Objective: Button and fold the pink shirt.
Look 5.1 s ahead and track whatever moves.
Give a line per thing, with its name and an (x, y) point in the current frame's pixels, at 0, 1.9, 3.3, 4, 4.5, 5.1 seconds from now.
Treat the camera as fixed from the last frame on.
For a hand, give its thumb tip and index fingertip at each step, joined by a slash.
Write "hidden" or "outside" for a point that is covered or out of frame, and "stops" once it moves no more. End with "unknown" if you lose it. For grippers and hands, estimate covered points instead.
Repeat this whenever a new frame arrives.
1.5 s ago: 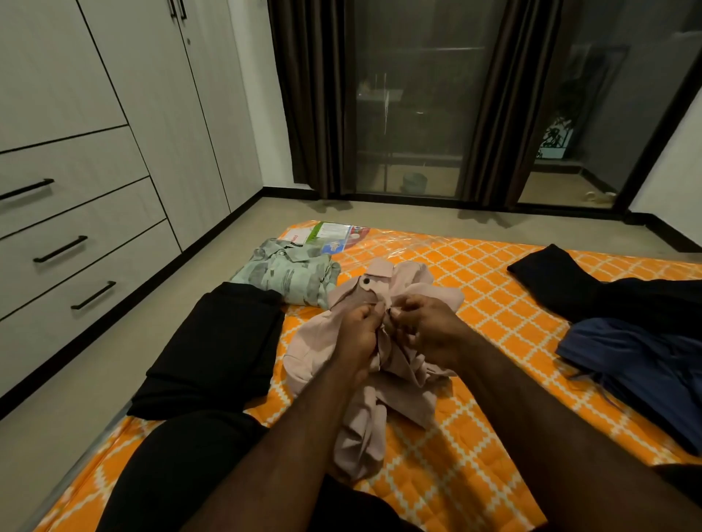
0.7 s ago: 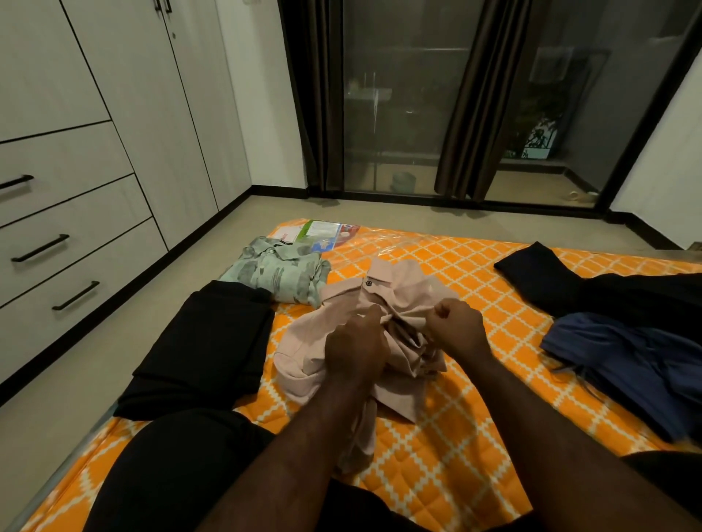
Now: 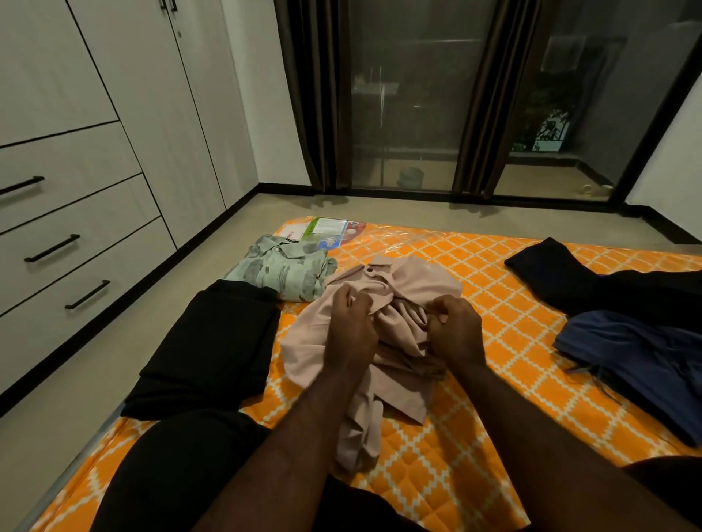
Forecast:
left hand: (362, 318)/(370, 300) (373, 319)/(370, 315) (382, 320)/(388, 320) (369, 313)/(382, 305) (377, 314)/(386, 314) (369, 303)/(374, 306)
right hand: (433, 317)/(431, 310) (390, 297)/(397, 318) (383, 324)/(383, 317) (384, 316)/(371, 312) (387, 317)/(396, 317) (381, 312)/(392, 312)

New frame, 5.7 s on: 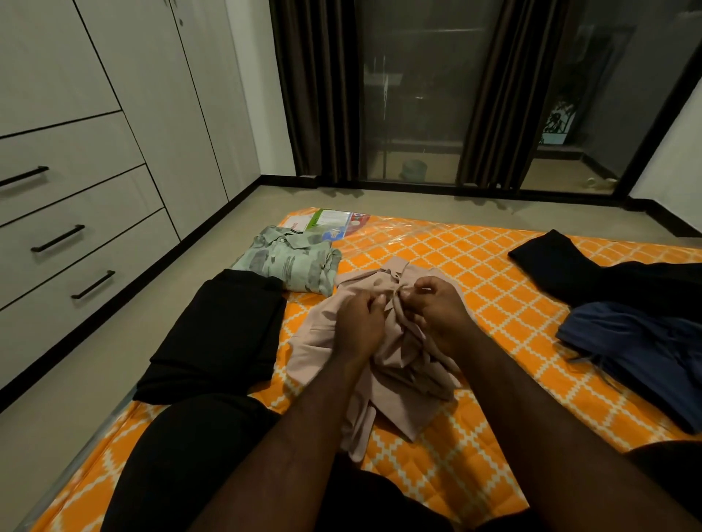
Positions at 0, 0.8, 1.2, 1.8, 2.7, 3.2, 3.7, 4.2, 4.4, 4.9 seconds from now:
left hand: (380, 296)/(382, 309) (420, 329)/(419, 321) (408, 316)/(410, 307) (407, 327)/(421, 321) (395, 313)/(403, 281) (405, 309)/(400, 262) (391, 300)/(373, 251) (386, 305)/(393, 278) (403, 296)/(411, 273) (401, 310)/(401, 297)
right hand: (404, 296)/(412, 292) (427, 299)/(421, 294) (434, 277)/(438, 290) (428, 330)/(434, 325) (428, 299)/(428, 305) (416, 291)/(428, 293) (416, 275)/(414, 280) (427, 288)/(429, 301) (439, 306)/(439, 306) (418, 294)/(434, 316)

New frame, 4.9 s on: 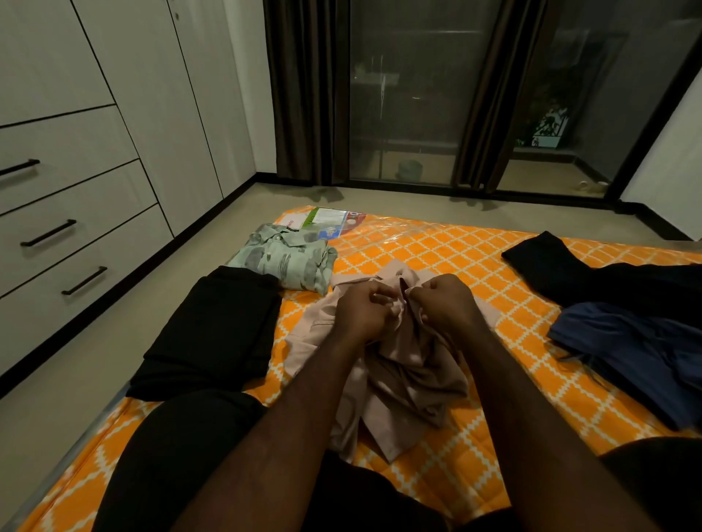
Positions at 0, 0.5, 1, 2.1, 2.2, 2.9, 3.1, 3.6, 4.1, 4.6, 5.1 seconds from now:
left hand: (396, 308)/(396, 295) (395, 300)/(380, 294) (390, 296)/(374, 295) (393, 299)/(399, 306) (390, 299)/(398, 307) (394, 300)/(403, 301) (387, 298)/(397, 302) (392, 300)/(400, 301) (382, 288)/(391, 309) (397, 317)/(410, 290) (395, 305)/(381, 321)
right hand: (413, 292)/(428, 314) (402, 296)/(411, 289) (395, 299)/(403, 288) (398, 307)/(413, 296) (398, 303)/(414, 295) (394, 302)/(408, 298) (399, 301)/(405, 294) (399, 308)/(410, 296) (394, 306)/(412, 300) (418, 298)/(405, 281) (424, 327)/(438, 332)

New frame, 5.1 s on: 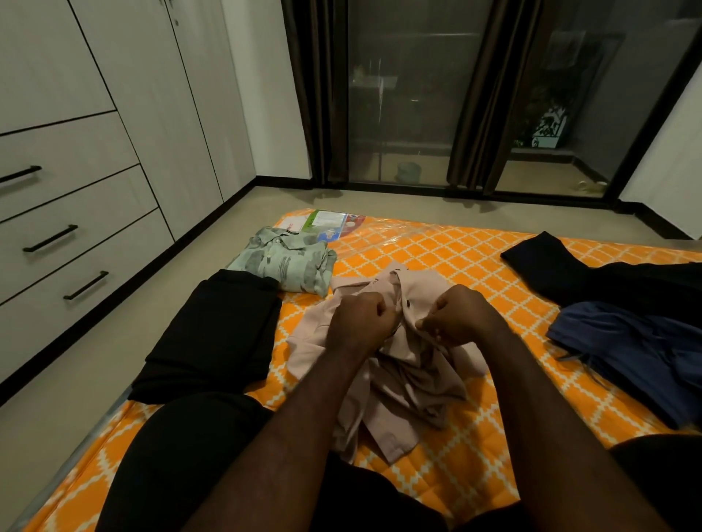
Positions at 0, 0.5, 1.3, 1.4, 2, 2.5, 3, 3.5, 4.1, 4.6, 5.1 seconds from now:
pink button-up shirt: (386, 351) (390, 350) (407, 277) (406, 290) (381, 333) (375, 336) stops
left hand: (394, 305)/(381, 321) (380, 333)/(383, 321) (397, 130)/(399, 123) (412, 159)/(415, 152) (417, 330)/(418, 323) (413, 335)/(413, 323) (416, 321)/(414, 317) (408, 323)/(407, 319) (411, 325)/(402, 307) (416, 342)/(421, 306) (416, 326)/(409, 329)
right hand: (424, 327)/(437, 332) (432, 313)/(431, 325) (430, 125)/(434, 134) (425, 154)/(439, 152) (431, 327)/(433, 333) (430, 343)/(429, 342) (426, 325)/(446, 312) (422, 323)/(434, 313) (416, 322)/(423, 309) (427, 345)/(431, 329) (416, 332)/(429, 314)

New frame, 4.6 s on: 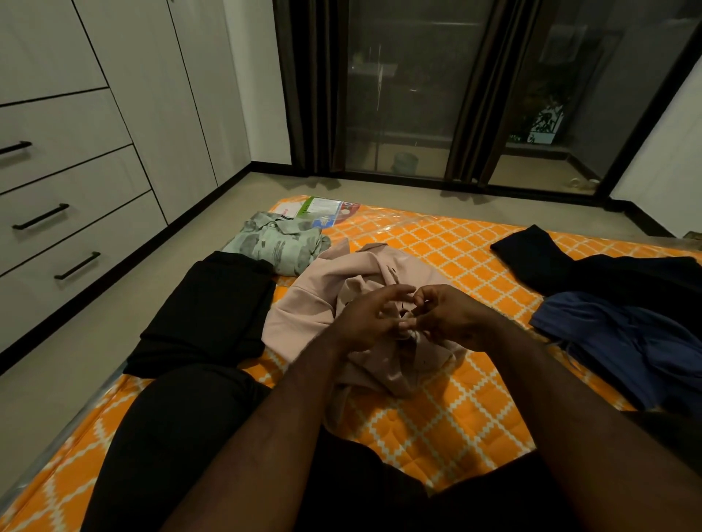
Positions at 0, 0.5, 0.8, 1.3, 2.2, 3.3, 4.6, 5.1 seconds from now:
left hand: (405, 325)/(410, 290) (405, 309)/(398, 313) (394, 298)/(388, 308) (394, 297)/(393, 304) (376, 299)/(388, 286) (411, 298)/(405, 308) (374, 284)/(386, 283) (387, 289)/(387, 288)
right hand: (415, 327)/(419, 312) (406, 315)/(418, 299) (401, 315)/(408, 301) (399, 301)/(408, 290) (393, 297)/(396, 293) (418, 262)/(409, 254) (383, 286)/(390, 304) (394, 288)/(395, 293)

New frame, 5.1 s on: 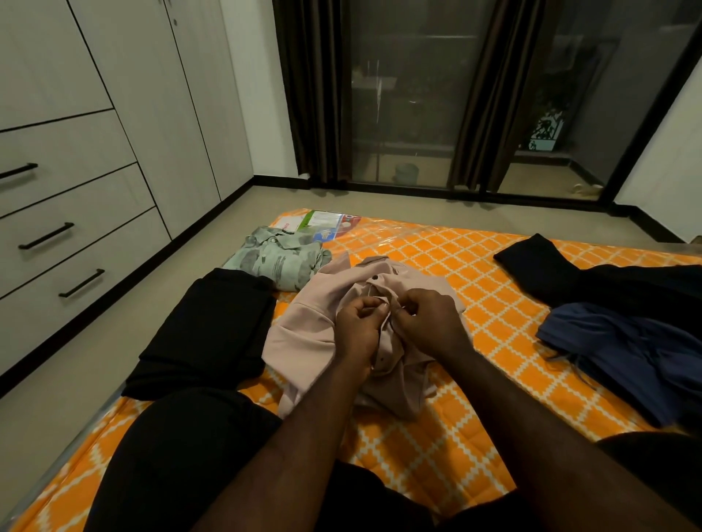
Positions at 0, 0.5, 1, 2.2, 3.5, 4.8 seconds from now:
left hand: (388, 304)/(388, 304) (391, 328)/(394, 326) (392, 327)/(394, 316) (397, 321)/(387, 317) (389, 316)/(391, 305) (399, 312)/(397, 320)
right hand: (395, 303)/(396, 309) (402, 308)/(414, 324) (399, 310)/(410, 324) (406, 320)/(408, 330) (396, 312)/(390, 308) (406, 311)/(411, 310)

